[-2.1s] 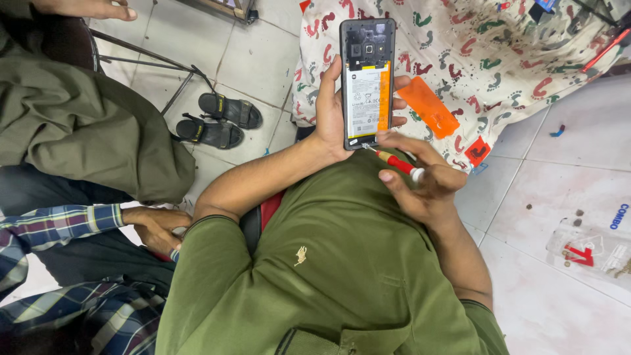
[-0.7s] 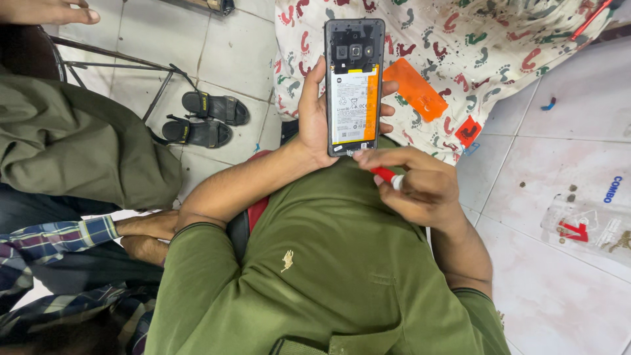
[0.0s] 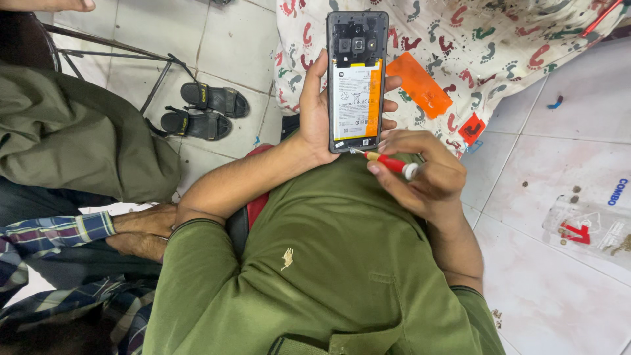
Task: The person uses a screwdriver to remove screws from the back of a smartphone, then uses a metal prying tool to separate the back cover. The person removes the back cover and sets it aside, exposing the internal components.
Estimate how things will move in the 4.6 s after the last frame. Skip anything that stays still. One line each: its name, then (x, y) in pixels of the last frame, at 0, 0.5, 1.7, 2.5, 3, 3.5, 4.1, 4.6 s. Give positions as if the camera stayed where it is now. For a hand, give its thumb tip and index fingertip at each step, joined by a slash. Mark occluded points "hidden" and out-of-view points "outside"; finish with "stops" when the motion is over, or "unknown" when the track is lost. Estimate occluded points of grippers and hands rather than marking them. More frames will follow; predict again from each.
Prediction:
small red and yellow screwdriver: (385, 162) (387, 160) (431, 138) (392, 161) (393, 157) stops
left hand: (318, 54)/(384, 63) (320, 53)/(386, 61) (313, 49)/(385, 55) (315, 57)/(377, 51) stops
right hand: (371, 162)/(418, 170) (369, 175)/(429, 168) (427, 133)/(482, 134) (379, 169)/(395, 156) (383, 169)/(396, 151) (387, 165)/(395, 148) (391, 176)/(387, 159) (399, 182)/(392, 162)

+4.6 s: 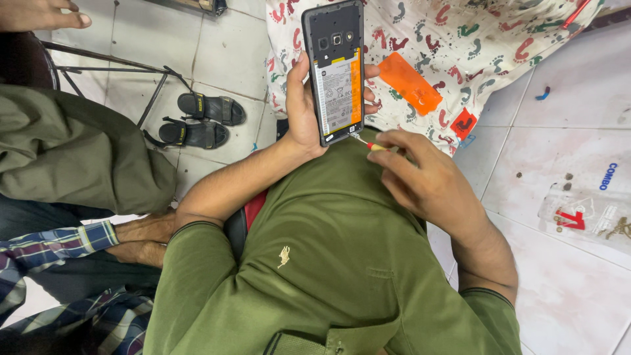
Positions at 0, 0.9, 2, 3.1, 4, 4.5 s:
black smartphone with exposed battery: (336, 72) (343, 79) (352, 72) (354, 77) (363, 86) (357, 82)
small red and yellow screwdriver: (384, 151) (400, 142) (396, 151) (380, 156) (377, 166) (379, 163)
left hand: (298, 57)/(362, 50) (303, 51)/(370, 57) (317, 56)/(368, 58) (330, 64)/(370, 65) (339, 70)/(386, 80) (332, 68)/(380, 76)
right hand: (387, 177)/(378, 158) (396, 150)/(407, 132) (394, 148)/(407, 138) (379, 169)/(383, 154) (367, 176)/(379, 163) (372, 177)/(378, 157)

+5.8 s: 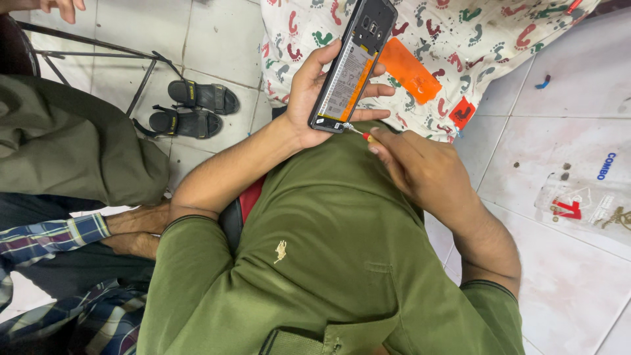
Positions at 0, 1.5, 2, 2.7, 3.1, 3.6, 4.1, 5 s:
black smartphone with exposed battery: (353, 62) (341, 65) (341, 64) (339, 62) (337, 58) (339, 54) (342, 56) (339, 62)
small red and yellow screwdriver: (376, 142) (378, 160) (370, 155) (365, 150) (361, 150) (362, 150) (367, 153) (383, 142)
left hand: (330, 42)/(378, 52) (309, 31)/(371, 56) (313, 33)/(368, 53) (320, 37)/(365, 55) (316, 34)/(361, 55) (318, 33)/(366, 49) (321, 36)/(368, 49) (311, 32)/(376, 43)
right hand: (378, 155)/(374, 131) (377, 160)/(386, 152) (367, 155)/(374, 144) (356, 169)/(358, 144) (364, 168)/(363, 151) (369, 170)/(359, 150) (357, 178)/(365, 138) (379, 148)/(391, 136)

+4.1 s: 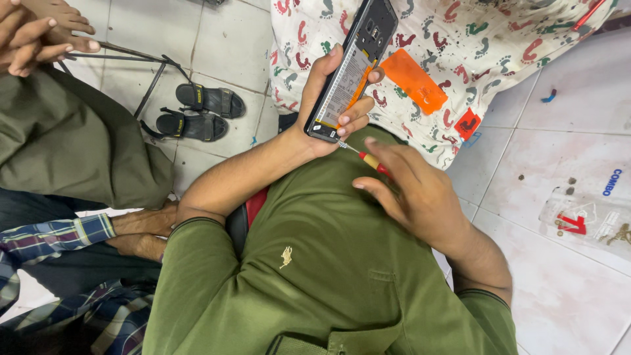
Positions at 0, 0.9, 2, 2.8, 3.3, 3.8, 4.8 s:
black smartphone with exposed battery: (351, 68) (348, 73) (356, 79) (381, 115) (380, 123) (380, 122) (390, 127)
small red and yellow screwdriver: (375, 164) (389, 152) (414, 121) hidden hidden hidden (429, 125)
left hand: (332, 48)/(377, 61) (321, 43)/(384, 56) (343, 76)/(369, 50) (391, 130)/(364, 66) (389, 131)/(366, 69) (385, 126)/(366, 65) (396, 140)/(390, 76)
right hand: (363, 187)/(373, 148) (386, 158)/(398, 146) (413, 119)/(414, 108) (405, 135)/(406, 128) (398, 142)/(405, 113) (376, 160)/(401, 106) (426, 131)/(435, 101)

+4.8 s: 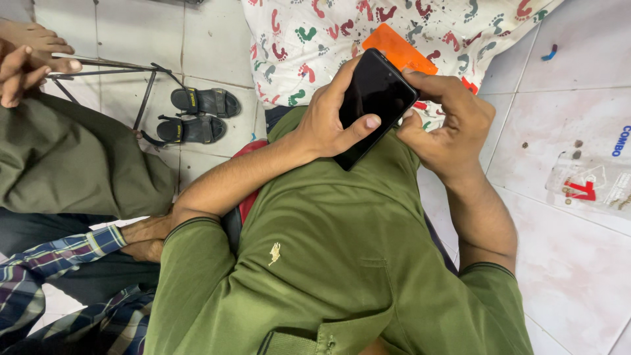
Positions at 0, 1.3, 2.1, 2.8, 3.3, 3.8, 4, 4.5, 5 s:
black smartphone with exposed battery: (369, 106) (359, 121) (348, 91) (365, 92) (355, 91) (356, 90) (345, 71) (337, 75) (392, 95)
left hand: (377, 120)/(366, 51) (376, 164)/(393, 77) (345, 70)/(385, 56) (383, 92)/(364, 58) (370, 75)/(361, 58) (356, 55)/(363, 60) (325, 27)/(356, 56) (293, 21)/(391, 24) (375, 70)/(344, 5)
right hand: (407, 106)/(412, 73) (417, 152)/(403, 84) (417, 111)/(425, 62) (389, 122)/(394, 110) (366, 152)/(381, 110) (363, 155)/(377, 107) (354, 160)/(363, 120) (348, 157)/(358, 135) (435, 115)/(447, 101)

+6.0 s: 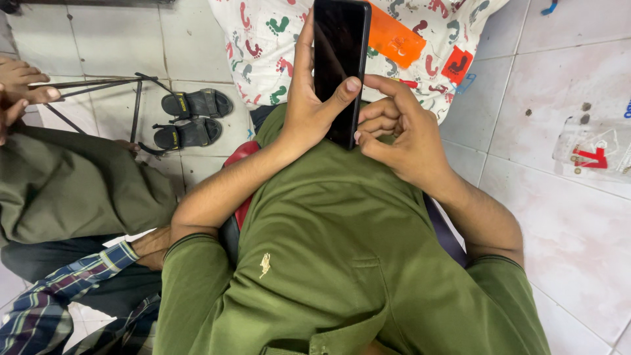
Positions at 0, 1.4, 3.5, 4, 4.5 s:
black smartphone with exposed battery: (340, 73) (318, 52) (298, 31) (332, 22) (313, 21)
thin metal prying tool: hidden hidden outside (432, 144) (428, 136)
left hand: (357, 84)/(310, 19) (343, 60)/(290, 4) (297, 22)/outside (339, 20)/outside (332, 38)/outside
right hand: (360, 137)/(367, 79) (389, 92)/(383, 59) outside (410, 143)/(391, 136) (385, 117)/(381, 103)

